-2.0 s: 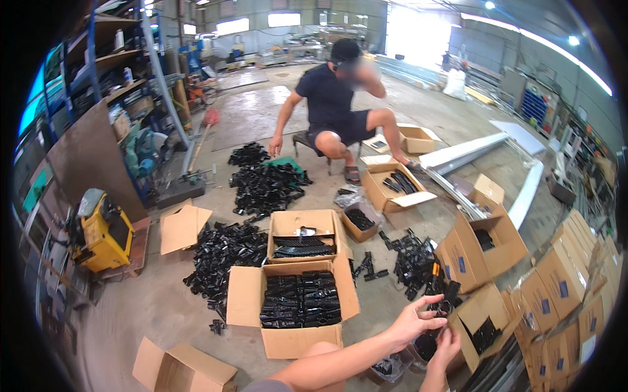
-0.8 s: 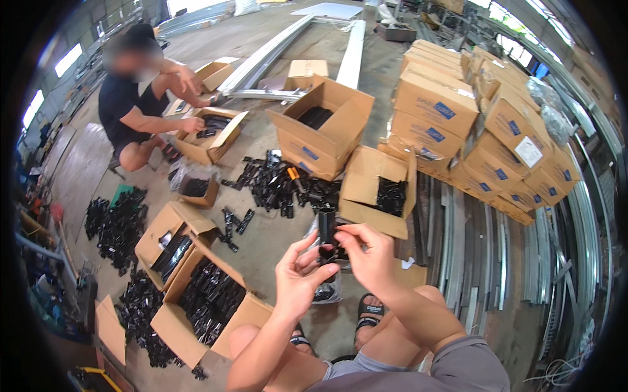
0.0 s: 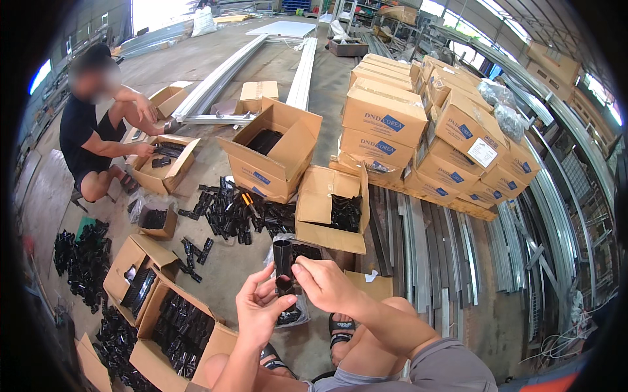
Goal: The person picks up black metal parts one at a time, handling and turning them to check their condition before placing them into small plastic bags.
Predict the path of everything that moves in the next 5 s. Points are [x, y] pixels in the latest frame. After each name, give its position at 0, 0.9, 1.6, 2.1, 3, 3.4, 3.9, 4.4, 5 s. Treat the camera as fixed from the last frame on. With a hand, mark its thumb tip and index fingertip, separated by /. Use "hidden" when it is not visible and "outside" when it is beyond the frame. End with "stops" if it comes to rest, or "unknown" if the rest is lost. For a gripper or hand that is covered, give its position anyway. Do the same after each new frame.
black metal pipe joint: [284, 269] [291, 269] [245, 270] [162, 341] hidden hidden hidden hidden hidden
black metal pipe joint half: hidden hidden hidden hidden hidden hidden [252, 244] [260, 232] [260, 264]
left hand: [294, 300]/[272, 264] [302, 300]/[283, 264] [233, 304]/[230, 273] [162, 352]/[156, 335] [229, 262]/[224, 255] [260, 241]/[243, 237] [254, 247]/[253, 250] [267, 247]/[266, 235] [264, 262]/[262, 265]
right hand: [296, 272]/[301, 271] [303, 264]/[307, 269] [323, 238]/[325, 266] [306, 256]/[309, 277] [302, 265]/[302, 282] [296, 290]/[293, 287] [296, 293]/[295, 290] [324, 232]/[325, 237] [291, 261]/[295, 248]

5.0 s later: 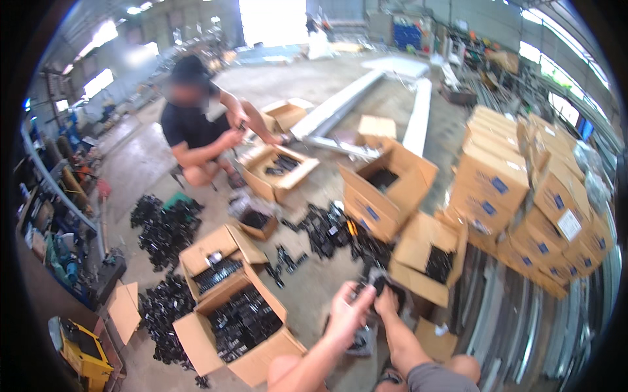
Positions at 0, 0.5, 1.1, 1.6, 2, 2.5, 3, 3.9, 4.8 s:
black metal pipe joint half: [370, 287] [383, 270] [384, 272] [400, 289] [394, 300] [408, 303] [410, 309] [368, 281] [385, 286]
black metal pipe joint half: hidden hidden [415, 260] [408, 287] [399, 300] [412, 304] [414, 311] [372, 282] [388, 288]
left hand: [375, 287]/[370, 288] [383, 278]/[386, 274] [388, 294]/[383, 277] [402, 312]/[400, 289] [396, 318]/[393, 294] [405, 325]/[400, 297] [404, 337]/[406, 312] [368, 307]/[365, 267] [374, 307]/[371, 279]
right hand: [383, 294]/[392, 284] [398, 291]/[406, 283] [407, 266]/[401, 259] [401, 292]/[394, 279] [393, 300]/[398, 276] [413, 301]/[416, 279] [420, 301]/[419, 286] [398, 302]/[398, 299] [403, 288]/[402, 284]

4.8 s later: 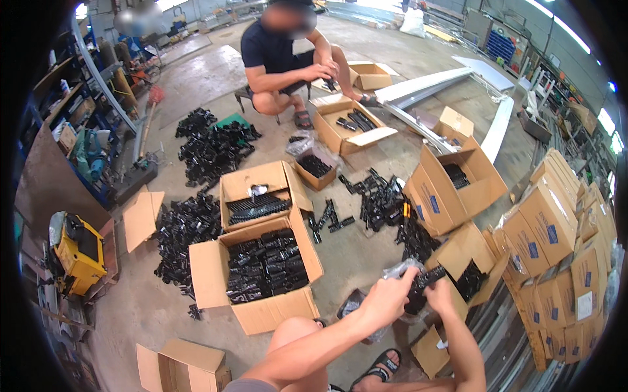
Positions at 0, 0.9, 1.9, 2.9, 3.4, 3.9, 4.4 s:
black metal pipe joint half: [424, 281] [412, 309] [419, 302] [429, 300] [422, 264] [428, 266] [429, 266]
black metal pipe joint half: [426, 284] [413, 312] [420, 306] [431, 303] [426, 266] [433, 269] [434, 269]
left hand: [404, 299]/[413, 270] [391, 317]/[411, 296] [403, 322]/[426, 290] [414, 326]/[429, 288] [420, 291]/[417, 255] [423, 290]/[425, 256] [425, 289]/[425, 256]
right hand: [424, 286]/[424, 282] [426, 310]/[427, 308] [439, 298]/[434, 288] [453, 284]/[438, 285] [370, 304]/[371, 300] [370, 300]/[371, 295] [371, 297]/[372, 293]

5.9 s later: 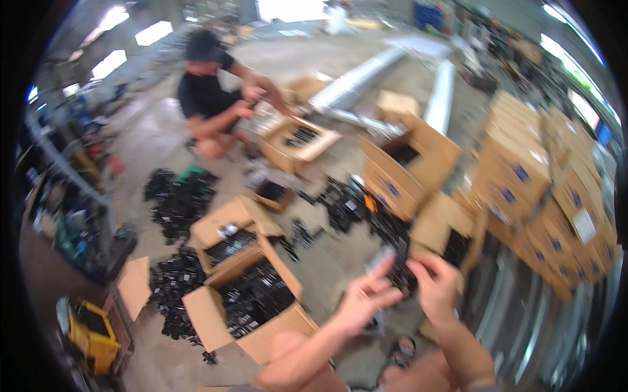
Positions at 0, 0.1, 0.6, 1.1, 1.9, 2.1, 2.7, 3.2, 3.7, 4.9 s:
black metal pipe joint half: [399, 267] [413, 265] [410, 269] [409, 270] [408, 276] [414, 279] [384, 274] [392, 265] [400, 266] [390, 300]
black metal pipe joint half: [403, 269] [418, 267] [414, 271] [414, 271] [412, 278] [417, 282] [404, 274] [395, 268] [402, 268] hidden
left hand: [400, 294]/[391, 258] [406, 294]/[400, 257] [406, 295]/[402, 258] [404, 296]/[401, 258] [402, 298]/[405, 264] [395, 297]/[409, 273] [372, 284]/[393, 266] [376, 283]/[393, 245] [384, 279]/[399, 242] [384, 303]/[399, 258]
right hand: [415, 264]/[416, 259] [423, 264]/[423, 258] [423, 263]/[424, 267] [420, 270]/[422, 272] [426, 264]/[427, 282] [424, 273]/[433, 288] [402, 291]/[408, 288] [401, 295]/[405, 291] [400, 285]/[403, 282] [394, 298]/[395, 293]

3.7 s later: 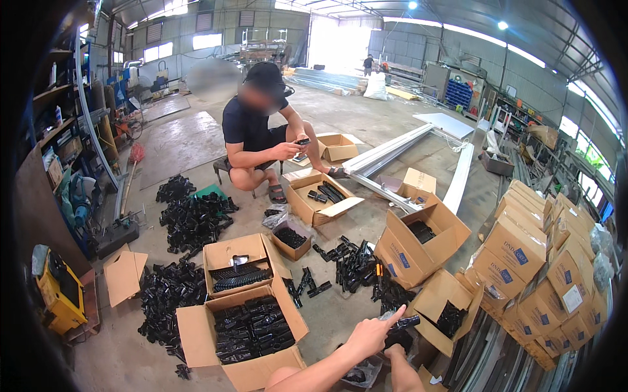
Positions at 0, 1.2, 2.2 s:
black metal pipe joint half: [401, 324] [390, 353] [387, 350]
left hand: [384, 335]/[404, 304] [382, 356]/[404, 317] [380, 358]/[400, 323]

